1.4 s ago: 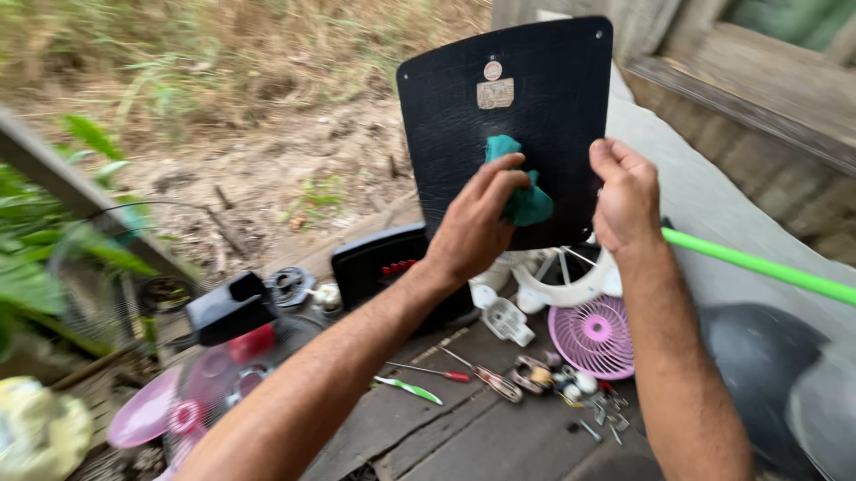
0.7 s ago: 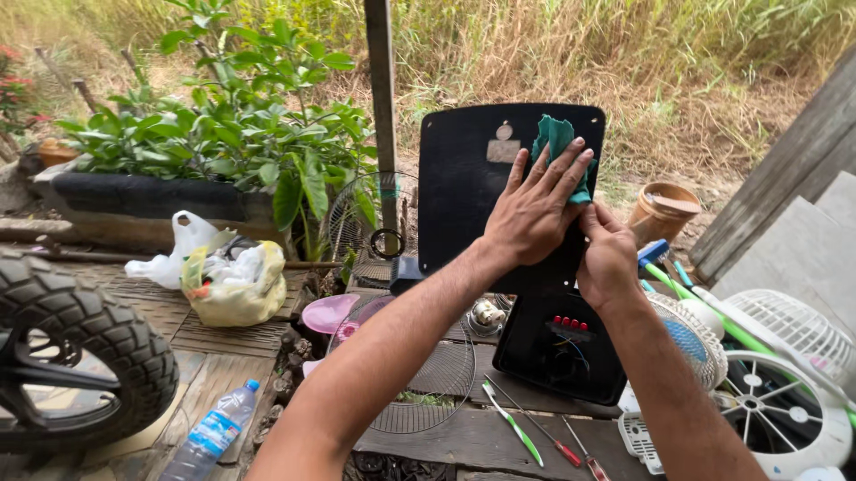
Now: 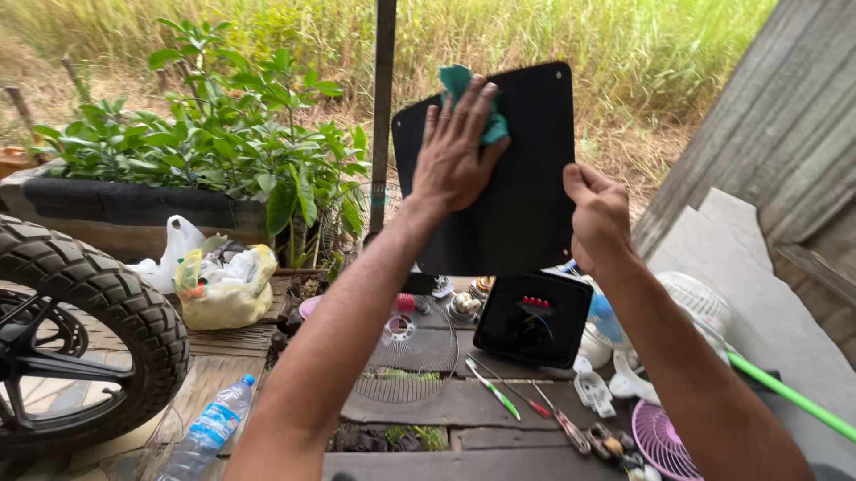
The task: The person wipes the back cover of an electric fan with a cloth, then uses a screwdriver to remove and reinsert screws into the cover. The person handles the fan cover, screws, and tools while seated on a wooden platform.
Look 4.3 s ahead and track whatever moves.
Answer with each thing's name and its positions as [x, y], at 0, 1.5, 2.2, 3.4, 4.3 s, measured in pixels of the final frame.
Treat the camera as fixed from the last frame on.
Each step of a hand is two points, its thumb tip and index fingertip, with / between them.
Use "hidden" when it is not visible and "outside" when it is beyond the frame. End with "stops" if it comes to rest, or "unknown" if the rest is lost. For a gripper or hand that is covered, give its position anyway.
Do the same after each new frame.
black fan cover plate: [488, 171] [526, 180] [433, 282] [480, 270] [471, 278]
teal cloth: [471, 104] [448, 200] [475, 237] [488, 281] [400, 277]
left hand: [506, 142]/[489, 85] [475, 226]/[460, 184] [500, 275]/[498, 234] [510, 312]/[500, 277] [421, 284]/[399, 260]
right hand: [569, 165]/[551, 162] [587, 216]/[577, 211] [499, 279]/[488, 274] [525, 289]/[514, 292] [516, 295]/[514, 289]

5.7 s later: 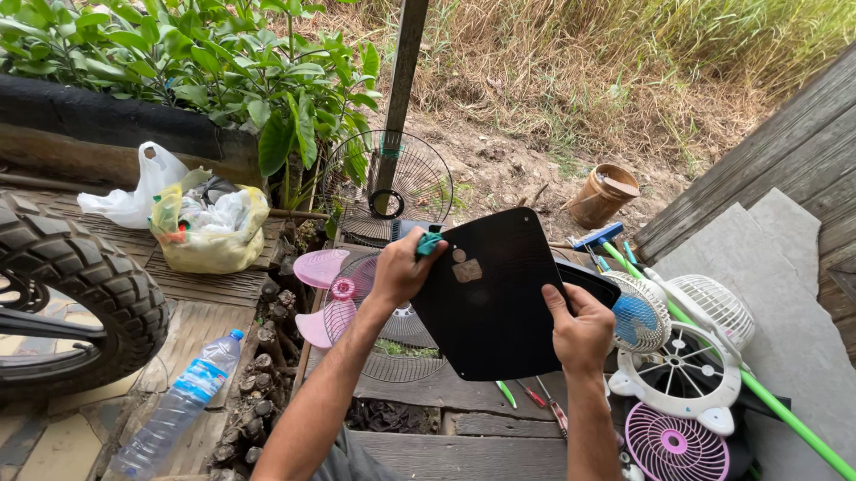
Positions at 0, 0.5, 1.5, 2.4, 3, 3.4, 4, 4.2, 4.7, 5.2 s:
black fan cover plate: [491, 297] [483, 256] [411, 254] [416, 272] [413, 273] [433, 285] [469, 338] [463, 339] [430, 321] [441, 299]
teal cloth: [429, 243] [395, 262] [384, 278] [411, 327] [448, 296] [419, 326] [416, 292] [419, 276] [461, 283] [435, 304]
left hand: [443, 243]/[427, 247] [411, 253]/[404, 270] [392, 296]/[384, 237] [370, 290]/[379, 279] [373, 307]/[366, 294] [380, 308]/[385, 298] [413, 324]/[423, 323] [408, 320]/[420, 320] [382, 312]/[395, 307] [394, 301]/[406, 293]
right hand: [548, 286]/[549, 283] [543, 270]/[542, 268] [459, 279]/[458, 272] [393, 318]/[410, 285] [440, 292]/[465, 266] [392, 339]/[398, 303] [404, 293]/[403, 266] [415, 272]/[415, 247] [464, 278]/[470, 258] [431, 307]/[445, 281]

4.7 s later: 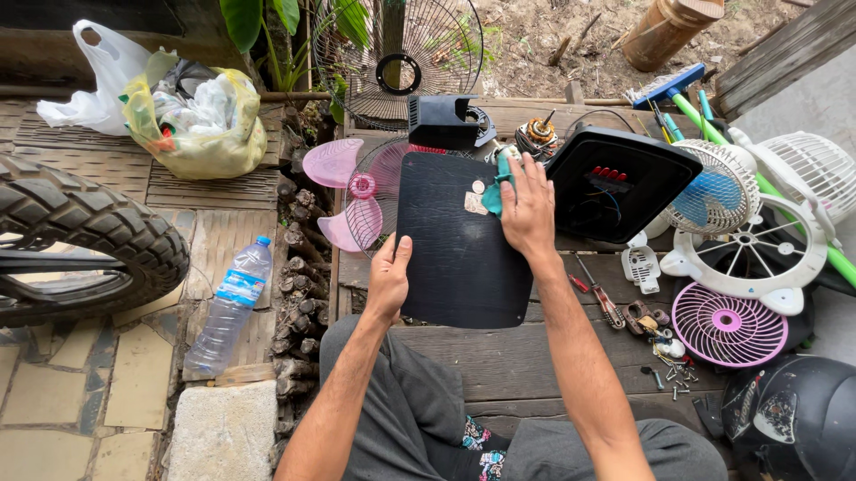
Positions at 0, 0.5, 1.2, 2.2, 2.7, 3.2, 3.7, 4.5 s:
black fan cover plate: [464, 240] [476, 212] [478, 197] [482, 236] [496, 262] [494, 257] [498, 226] [480, 216]
teal cloth: [499, 188] [469, 220] [514, 226] [523, 166] [475, 164] [464, 158] [439, 197] [499, 145]
left hand: [407, 236]/[422, 226] [420, 219]/[433, 207] [424, 212]/[435, 197] [417, 212]/[435, 200] [435, 212]/[451, 205] [434, 211]/[453, 203] [394, 194]/[428, 186] [403, 206]/[421, 195]
right hand: [503, 183]/[510, 156] [464, 224]/[480, 190] [519, 221]/[540, 189] [519, 161]/[529, 123] [442, 181]/[433, 142] [459, 161]/[464, 117] [425, 234]/[417, 189] [492, 154]/[503, 113]

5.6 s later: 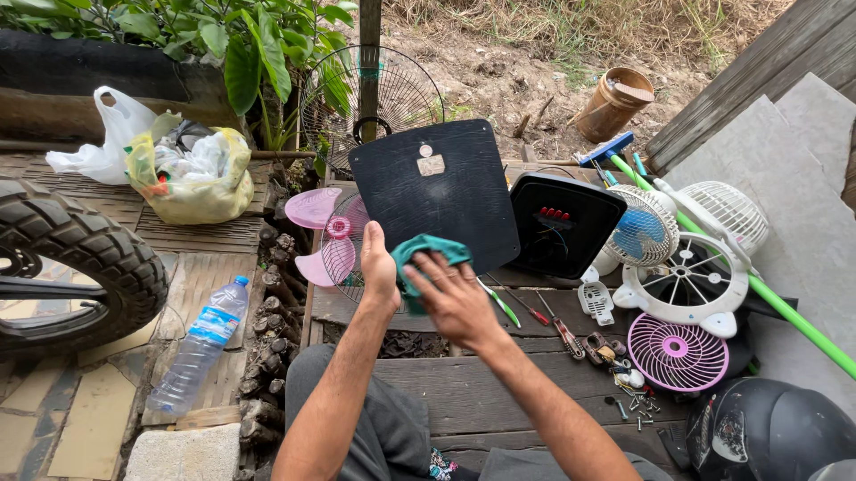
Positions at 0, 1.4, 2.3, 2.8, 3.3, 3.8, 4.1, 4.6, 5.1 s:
black fan cover plate: [436, 200] [456, 280] [466, 255] [463, 239] [450, 240] [473, 283] [444, 285] [420, 266] [437, 239]
teal cloth: [428, 261] [507, 228] [446, 276] [465, 257] [495, 271] [439, 218] [436, 217] [484, 226] [466, 206]
left hand: [369, 227]/[375, 220] [406, 236]/[407, 251] [412, 222]/[444, 227] [407, 246]/[439, 244] [397, 249]/[428, 242] [420, 274]/[434, 260] [394, 283]/[406, 264] [359, 268]/[372, 249] [393, 253]/[397, 230]
right hand: [420, 297]/[406, 267] [506, 222]/[511, 238] [447, 288]/[455, 278] [450, 275]/[459, 246] [476, 280]/[487, 255] [423, 238]/[428, 208] [433, 218]/[443, 218] [481, 222]/[482, 224] [446, 225]/[459, 208]

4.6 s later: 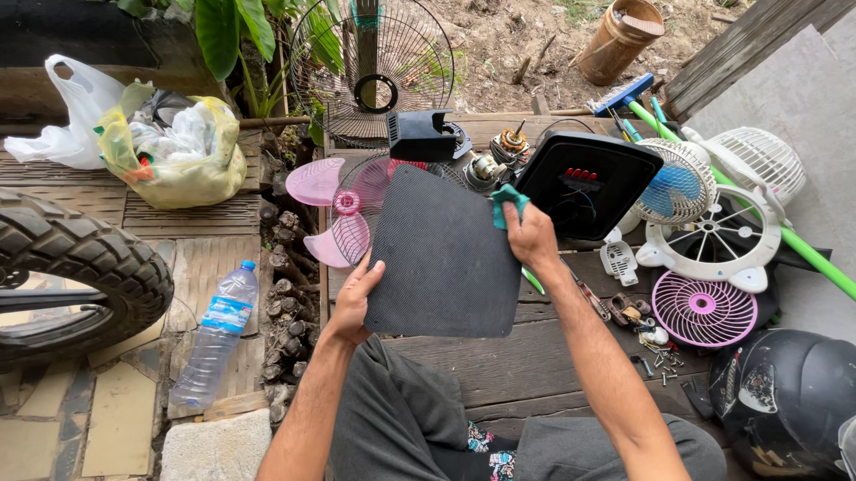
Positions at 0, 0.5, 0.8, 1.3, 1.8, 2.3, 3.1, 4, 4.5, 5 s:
black fan cover plate: [444, 257] [462, 227] [460, 205] [498, 236] [536, 309] [488, 268] [432, 242] [513, 250] [557, 250] [602, 228]
teal cloth: [508, 206] [489, 184] [429, 221] [569, 219] [535, 214] [524, 222] [487, 280] [530, 284] stops
left hand: [379, 264]/[388, 240] [415, 246]/[416, 219] [413, 235]/[416, 210] [428, 245]/[440, 223] [478, 286]/[489, 262] [438, 266]/[443, 242] [389, 250]/[385, 229] [472, 240]/[464, 224] [509, 234]/[506, 231] [527, 223]/[513, 201]
right hand: [506, 202]/[506, 203] [469, 209]/[480, 188] [423, 263]/[427, 229] [557, 240]/[560, 221] [527, 244]/[546, 215] [539, 240]/[539, 231] [497, 289]/[496, 265] [577, 302]/[578, 273] [611, 285]/[613, 264] [653, 268]/[644, 263]

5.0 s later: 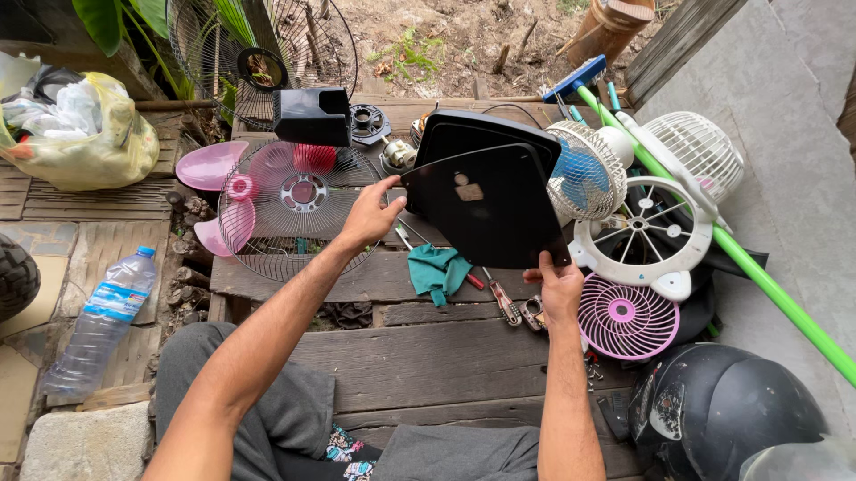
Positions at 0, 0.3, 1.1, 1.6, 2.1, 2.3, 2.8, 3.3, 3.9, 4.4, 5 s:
black fan cover plate: [490, 207] [505, 204] [566, 208] [507, 149] [473, 137] [467, 153] [458, 181] [455, 173] stops
left hand: [404, 199]/[397, 176] [426, 192]/[419, 169] [512, 166]/[520, 160] [425, 159]/[432, 150] [408, 183]/[414, 180] [402, 194]/[396, 181] [401, 183]/[394, 161] [413, 163]/[411, 149] [424, 139]/[431, 90] [429, 142]/[441, 110] [442, 130]/[440, 113]
right hand: [543, 252]/[541, 247] [554, 254]/[546, 253] [614, 251]/[618, 245] [574, 216]/[585, 200] [558, 141]/[568, 118] [537, 143]/[538, 126] [503, 157]/[499, 152] [500, 153]/[495, 148] [499, 142]/[498, 133] [499, 134]/[499, 134] [504, 136]/[499, 136]

